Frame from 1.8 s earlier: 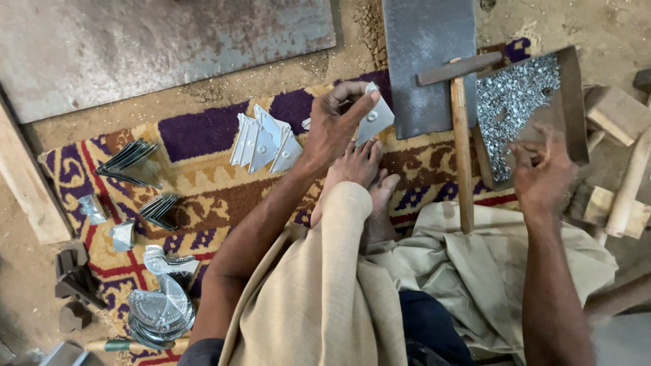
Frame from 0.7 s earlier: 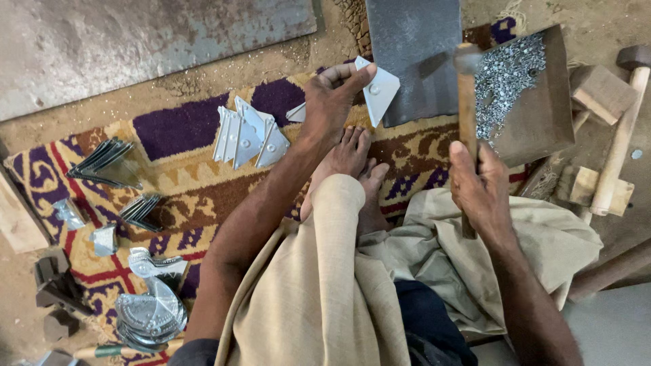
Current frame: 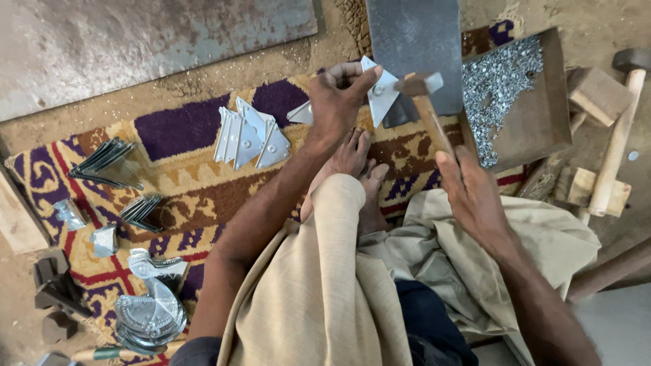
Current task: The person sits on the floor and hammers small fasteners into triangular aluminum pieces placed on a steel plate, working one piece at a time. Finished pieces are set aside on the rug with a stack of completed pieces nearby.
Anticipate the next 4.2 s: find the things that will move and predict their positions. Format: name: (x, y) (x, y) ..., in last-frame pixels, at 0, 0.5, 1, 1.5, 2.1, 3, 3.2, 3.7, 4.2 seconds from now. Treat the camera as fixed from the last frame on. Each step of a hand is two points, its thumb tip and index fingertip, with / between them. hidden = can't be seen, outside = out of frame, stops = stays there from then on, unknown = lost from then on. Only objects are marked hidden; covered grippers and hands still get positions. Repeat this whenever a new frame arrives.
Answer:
wooden-handled cross-peen hammer: (437, 134) (457, 133) (449, 124) (443, 122) (449, 106) (449, 106) (449, 106) (477, 127) (464, 139)
triangular aluminum piece: (380, 91) (380, 91) (380, 85) (381, 83) (349, 81) (358, 69) (360, 69) (383, 67) (384, 67)
left hand: (376, 70)/(372, 73) (376, 69)/(373, 73) (373, 64)/(367, 69) (373, 59)/(368, 66) (339, 71)/(331, 67) (341, 67)/(342, 71) (346, 70)/(344, 72) (370, 69)/(364, 69) (373, 69)/(368, 75)
right hand: (446, 163)/(447, 172) (457, 157)/(454, 163) (437, 147)/(442, 160) (443, 145)/(440, 161) (474, 71)/(482, 67) (401, 102)/(410, 91) (407, 121)/(445, 90) (459, 156)/(459, 173) (460, 168)/(452, 175)

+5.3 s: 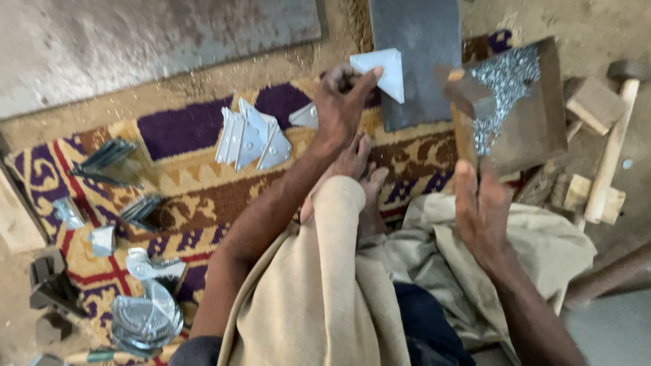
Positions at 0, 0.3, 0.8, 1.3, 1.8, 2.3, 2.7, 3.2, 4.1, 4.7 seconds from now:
wooden-handled cross-peen hammer: (465, 140) (447, 142) (453, 127) (445, 123) (436, 116) (436, 116) (436, 116) (436, 116) (461, 127) (457, 143)
triangular aluminum piece: (384, 71) (385, 72) (382, 59) (379, 55) (262, 136) stops
triangular aluminum piece: hidden hidden hidden (314, 112) (314, 112) (314, 112) (318, 110) (327, 119) (380, 102) (380, 102)
left hand: (377, 72)/(368, 80) (376, 72)/(369, 80) (375, 61)/(366, 70) (376, 57)/(366, 65) (267, 127)/(264, 127) (325, 130)/(309, 99) (321, 128)/(307, 100) (327, 113)/(324, 107) (369, 93)/(368, 92) (371, 93)/(368, 91)
right hand: (460, 163)/(463, 159) (448, 166)/(444, 177) (439, 155)/(447, 166) (447, 157)/(443, 164) (471, 123)/(467, 132) (482, 156)/(480, 148) (498, 136)/(498, 130) (420, 97)/(452, 60) (459, 153)/(452, 173) (455, 164)/(449, 172)

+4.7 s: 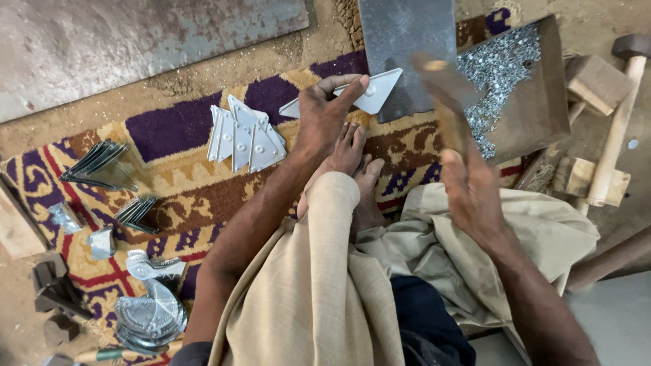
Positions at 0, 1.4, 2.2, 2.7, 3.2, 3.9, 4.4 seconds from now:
wooden-handled cross-peen hammer: (453, 130) (438, 108) (442, 105) (442, 105) (442, 105) (456, 121) (433, 127)
triangular aluminum piece: (372, 90) (368, 78) (355, 106) (349, 97) (354, 90) (370, 86) (372, 85)
left hand: (362, 82)/(360, 80) (349, 79)/(351, 79) (356, 86)/(357, 81) (341, 72)/(342, 75) (343, 66)/(344, 66) (361, 63)/(361, 64) (365, 63)/(362, 67)
right hand: (451, 152)/(445, 161) (440, 135)/(427, 163) (478, 99)/(475, 95) (504, 101)/(520, 92) (386, 85)/(428, 35) (454, 143)/(450, 164) (437, 156)/(436, 165)

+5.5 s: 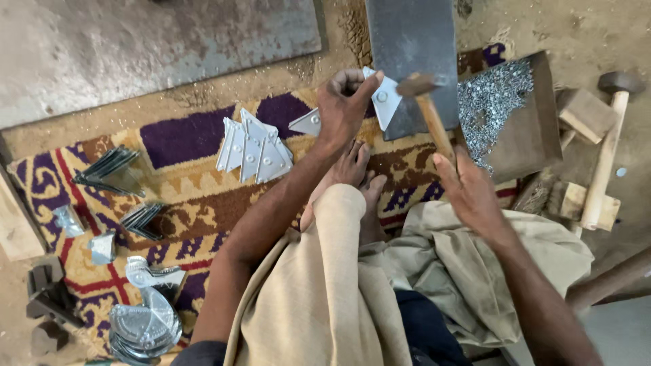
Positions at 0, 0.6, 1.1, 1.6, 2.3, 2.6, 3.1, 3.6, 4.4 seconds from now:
wooden-handled cross-peen hammer: (438, 134) (441, 128) (441, 128) (441, 128) (470, 136) (456, 144) (441, 147) (449, 141) (439, 129)
triangular aluminum piece: (384, 98) (335, 99) (334, 100) (341, 95) (380, 83) (382, 84) (383, 84) (381, 82) (321, 94)
left hand: (376, 73)/(371, 80) (333, 88)/(331, 87) (331, 88)/(327, 87) (334, 85)/(338, 84) (371, 83)/(364, 84) (372, 83)/(366, 85) (375, 85)/(366, 90) (376, 85)/(366, 92) (312, 92)/(312, 91)
right hand: (438, 166)/(444, 172) (476, 101)/(475, 108) (479, 120)/(503, 102) (402, 106)/(432, 68) (455, 162)/(457, 175) (449, 172)/(444, 179) (446, 175)/(444, 176) (440, 164)/(446, 175) (438, 154)/(427, 176)

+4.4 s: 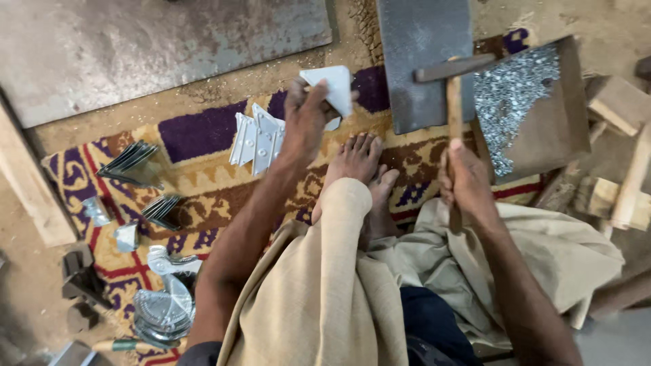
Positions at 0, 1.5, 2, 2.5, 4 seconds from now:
wooden-handled cross-peen hammer: (455, 120) (459, 117) (459, 117) (459, 117) (451, 138)
triangular aluminum piece: (332, 86) (272, 148) stops
triangular aluminum piece: hidden (338, 113) (342, 115) (342, 117) (395, 111)
left hand: (322, 84)/(322, 83) (328, 127)/(326, 107) (347, 136)/(329, 106) (342, 114)/(339, 105) (382, 104)/(381, 103)
right hand: (454, 147)/(442, 170) (494, 123)/(496, 119) (424, 113)/(447, 86) (471, 140)/(506, 123) (459, 171)/(458, 175)

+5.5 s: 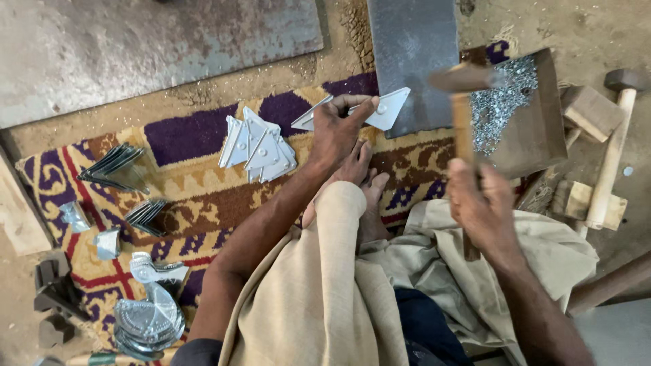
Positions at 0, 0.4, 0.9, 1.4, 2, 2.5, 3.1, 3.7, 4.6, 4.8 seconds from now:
wooden-handled cross-peen hammer: (463, 134) (456, 133) (445, 126) (445, 126) (445, 126) (445, 126) (455, 146) (456, 151) (438, 137) (440, 141)
triangular aluminum piece: (386, 109) (386, 109) (370, 118) (367, 123) (361, 116) (374, 110) (381, 107) (383, 107) (384, 99) (381, 100)
left hand: (373, 101)/(373, 103) (374, 99)/(373, 100) (361, 116)/(353, 104) (369, 113)/(369, 98) (354, 93)/(357, 97) (368, 92)/(368, 94) (373, 90)/(373, 92) (378, 89)/(376, 94) (379, 78)/(375, 82) (372, 82)/(369, 90)
right hand: (460, 168)/(452, 180) (452, 156)/(448, 171) (478, 134)/(481, 140) (491, 160)/(498, 162) (465, 122)/(490, 102) (427, 134)/(470, 113) (453, 169)/(446, 180) (457, 171)/(447, 179) (439, 161)/(442, 168) (441, 159)/(434, 180)

